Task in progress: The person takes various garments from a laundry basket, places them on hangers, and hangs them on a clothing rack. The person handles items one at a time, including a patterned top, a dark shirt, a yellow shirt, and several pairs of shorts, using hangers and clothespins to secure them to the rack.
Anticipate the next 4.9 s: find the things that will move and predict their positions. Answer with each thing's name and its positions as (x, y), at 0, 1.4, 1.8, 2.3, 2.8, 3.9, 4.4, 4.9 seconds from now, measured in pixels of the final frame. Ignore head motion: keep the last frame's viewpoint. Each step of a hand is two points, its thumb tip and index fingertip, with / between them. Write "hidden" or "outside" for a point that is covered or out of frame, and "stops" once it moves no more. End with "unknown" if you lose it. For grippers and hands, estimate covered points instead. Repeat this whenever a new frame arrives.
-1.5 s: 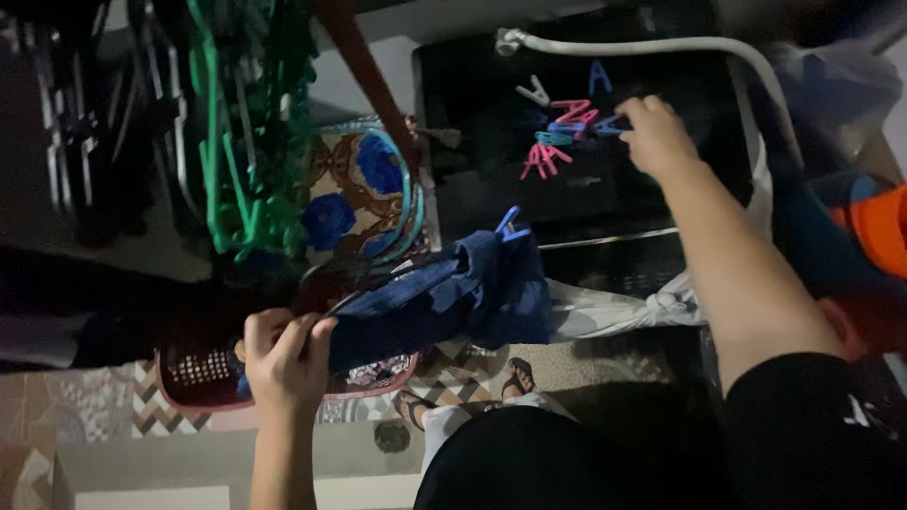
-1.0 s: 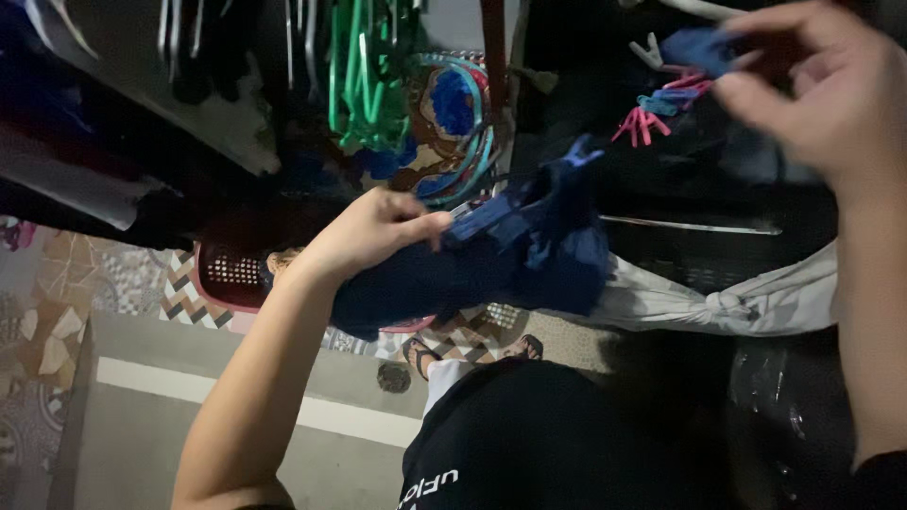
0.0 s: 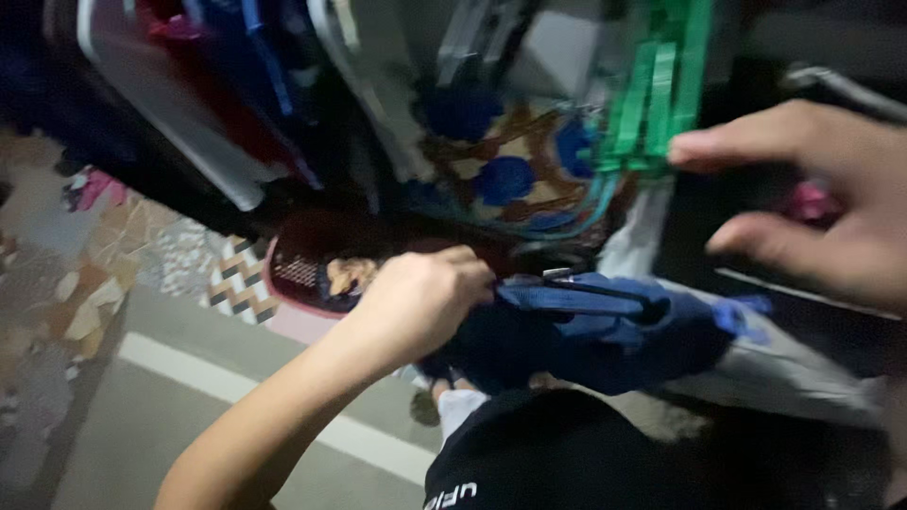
blue denim shorts: (595, 333) (352, 253) (249, 70) (275, 88) (276, 116) stops
black plastic hanger: (567, 283) (297, 175) (199, 8) hidden hidden hidden hidden hidden
blue clothespin: (744, 315) (346, 224) (99, 119) outside hidden hidden hidden hidden
pink patterned shorts: (467, 345) (467, 345) (467, 345) (467, 345) (467, 345) (448, 316) (460, 327) (481, 246)
left hand: (482, 300)/(487, 281) (275, 29)/outside (229, 28)/outside (243, 30)/outside (288, 212)/(279, 202) (445, 337)/(443, 327) (449, 399)/(457, 381) (474, 312)/(456, 288)
right hand: (718, 239)/(689, 152) (365, 256)/(349, 233) (242, 156)/(202, 109) (242, 16)/outside (362, 213)/(337, 169) (482, 341)/(480, 336) (475, 315)/(471, 313) (487, 229)/(475, 214)

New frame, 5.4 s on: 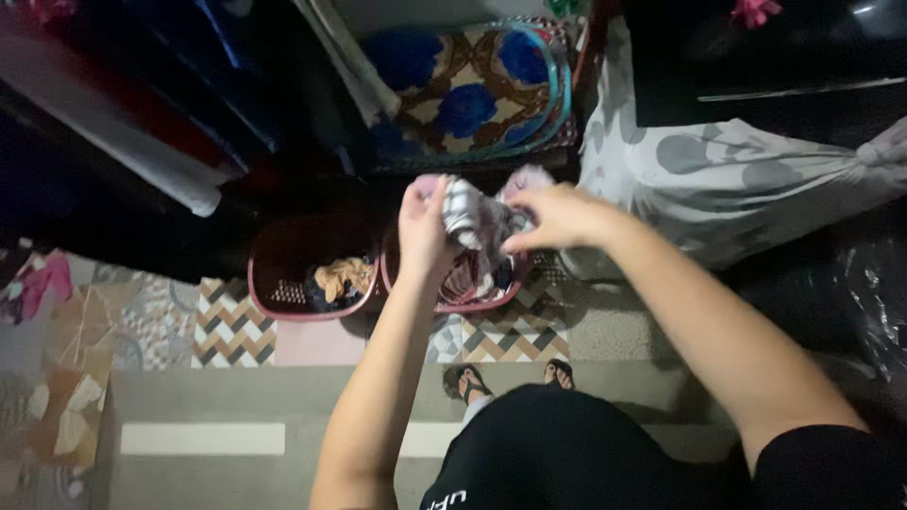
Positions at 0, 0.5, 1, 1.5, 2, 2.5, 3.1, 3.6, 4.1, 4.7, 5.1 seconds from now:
pink patterned shorts: (482, 220) (484, 265) (438, 237) (468, 192) (507, 214) (512, 220) (424, 138) (373, 84) (370, 75) (404, 75) (416, 88)
black plastic hanger: hidden hidden hidden hidden hidden hidden hidden hidden outside (596, 54) (675, 134)
left hand: (440, 176)/(442, 177) (433, 184)/(434, 162) (307, 200)/(320, 191) (311, 196)/(324, 196) (473, 193)/(436, 125) (418, 174)/(418, 165) (421, 139)/(417, 125) (376, 121)/(373, 106) (376, 97)/(381, 76) (390, 93)/(398, 75) (392, 93)/(401, 77)
right hand: (508, 246)/(517, 208) (477, 204)/(491, 187) (521, 189)/(511, 172) (569, 100)/(543, 84) (513, 145)/(485, 149) (566, 199)/(540, 166) outside outside outside (627, 46)/(650, 2) (655, 170)/(664, 130)

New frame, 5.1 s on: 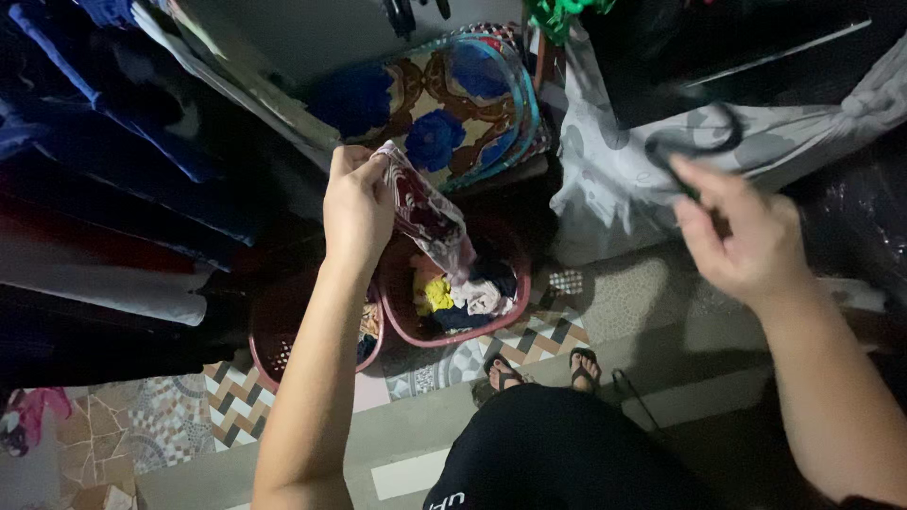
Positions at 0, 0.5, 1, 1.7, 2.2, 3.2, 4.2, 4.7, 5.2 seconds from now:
pink patterned shorts: (428, 215) (510, 256) (532, 243) (462, 291) (450, 313) (471, 385) (292, 242) (245, 248) (131, 28)
black plastic hanger: (694, 163) (615, 264) (687, 169) (440, 254) (429, 274) (447, 294) (226, 167) (163, 178) hidden
left hand: (381, 177)/(386, 158) (492, 226)/(496, 216) (550, 228)/(554, 202) (368, 302)/(368, 279) (376, 286)/(366, 280) (244, 144)/(210, 115) outside outside (154, 124)/(144, 92)
right hand: (681, 200)/(683, 164) (604, 253)/(579, 219) (563, 269)/(548, 229) (596, 250)/(586, 240) (575, 302)/(577, 291) (598, 406)/(611, 365) (360, 299)/(360, 265) (271, 260)/(250, 227) outside

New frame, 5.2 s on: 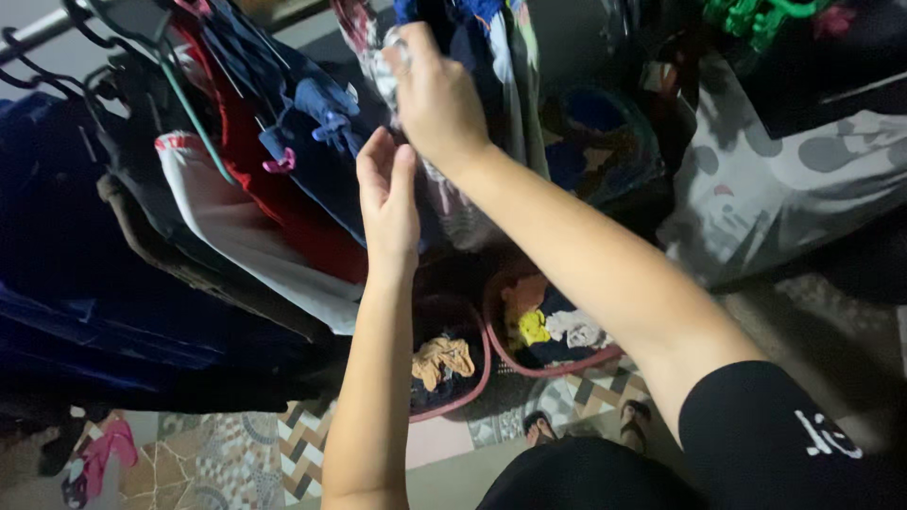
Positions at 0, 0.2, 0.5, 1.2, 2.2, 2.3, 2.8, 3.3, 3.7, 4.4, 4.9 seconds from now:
pink patterned shorts: (390, 78) (373, 114) (482, 270) stops
black plastic hanger: outside outside outside outside (672, 421) (675, 429) (694, 404) (701, 363) (644, 298) (573, 274) (627, 243)
dark navy garment: hidden hidden (561, 296) (561, 296) (561, 296) (561, 296) (561, 296) (561, 296) (561, 296) (505, 302) (525, 294)
left hand: (404, 151)/(388, 127) (379, 181)/(382, 157) (444, 250)/(442, 235) (578, 422)/(573, 426) (586, 440)/(579, 438) (593, 451)/(585, 448) (623, 454)/(617, 446) (643, 408)/(630, 408) (532, 312)/(526, 303) (504, 322)/(503, 318) (493, 315)/(483, 310)
right hand: (388, 47)/(393, 32) (363, 144)/(375, 91) (441, 276)/(443, 233) (703, 413)/(708, 409) (621, 447)/(630, 446) (626, 452)/(632, 456) (661, 436)/(663, 435) (668, 409)/(659, 390) (643, 347)/(643, 342) (594, 332)/(590, 329) (608, 318)/(609, 313)

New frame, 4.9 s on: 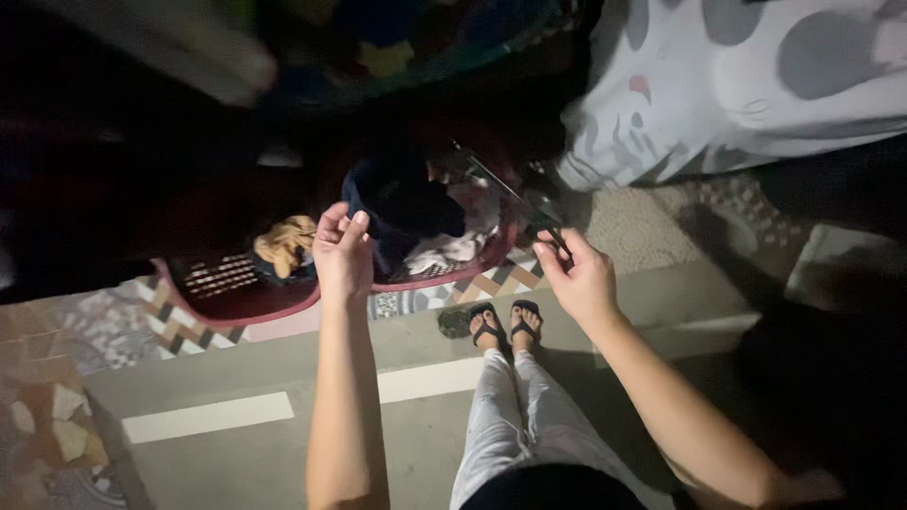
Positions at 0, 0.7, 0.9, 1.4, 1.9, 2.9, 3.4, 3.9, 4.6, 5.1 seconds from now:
black plastic hanger: (517, 205) (392, 88) (385, 95) (646, 261) (661, 163) (603, 295) (274, 352) (189, 265) (183, 276) (142, 350)
dark navy garment: (397, 198) (443, 145) (491, 161) (504, 127) (449, 143) (425, 219) (428, 229) (348, 209) (373, 211) (373, 253)
left hand: (361, 217)/(345, 208) (302, 334)/(183, 204) (511, 352)/(391, 279) (328, 342)/(302, 315) (66, 368)/(77, 331) (309, 414)/(296, 361) outside outside (60, 432)/(31, 427) outside
right hand: (539, 246)/(545, 236) (471, 237)/(479, 208) (394, 229)/(400, 204) (605, 60)/(634, 15) (581, 71)/(572, 88) (341, 375)/(346, 351) (396, 387)/(355, 316) (459, 275)/(437, 237) (481, 243)/(437, 206) (372, 393)/(364, 374)

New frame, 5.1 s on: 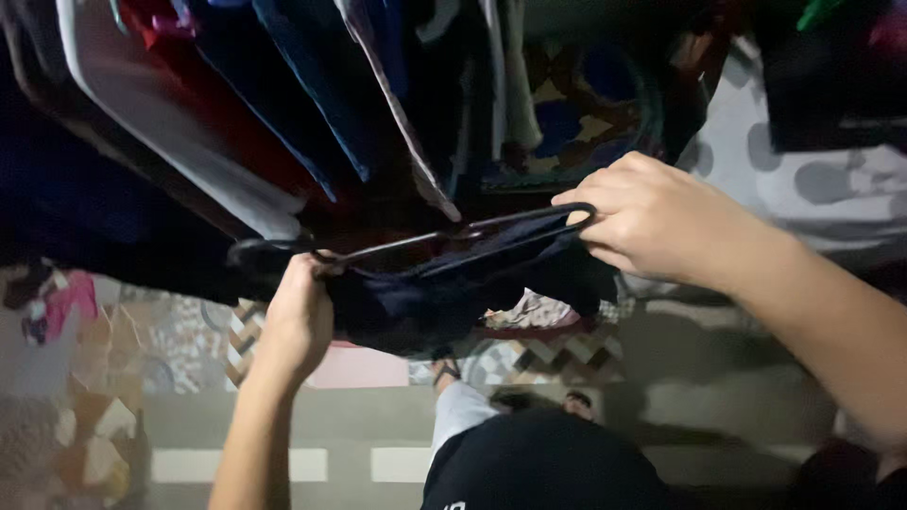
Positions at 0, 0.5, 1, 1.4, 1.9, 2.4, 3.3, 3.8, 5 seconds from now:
black plastic hanger: (439, 238) (391, 206) (406, 199) (421, 207) (409, 191) (400, 177) (395, 118) (452, 165) hidden
dark navy garment: (439, 295) (393, 250) (414, 245) (423, 249) (411, 231) (414, 228) (437, 215) (496, 262) outside
left hand: (319, 280)/(329, 264) (272, 227)/(286, 198) (283, 230)/(303, 201) (305, 232)/(327, 209) (307, 199)/(318, 188) (333, 187)/(341, 174) (313, 124)/(307, 111) (395, 165)/(386, 138) outside
right hand: (590, 247)/(591, 235) (554, 235)/(548, 210) (543, 201)/(562, 208) (550, 209)/(555, 206) (542, 219)/(566, 197) (544, 183)/(509, 151) (597, 167)/(581, 146) (651, 287)/(660, 259) outside

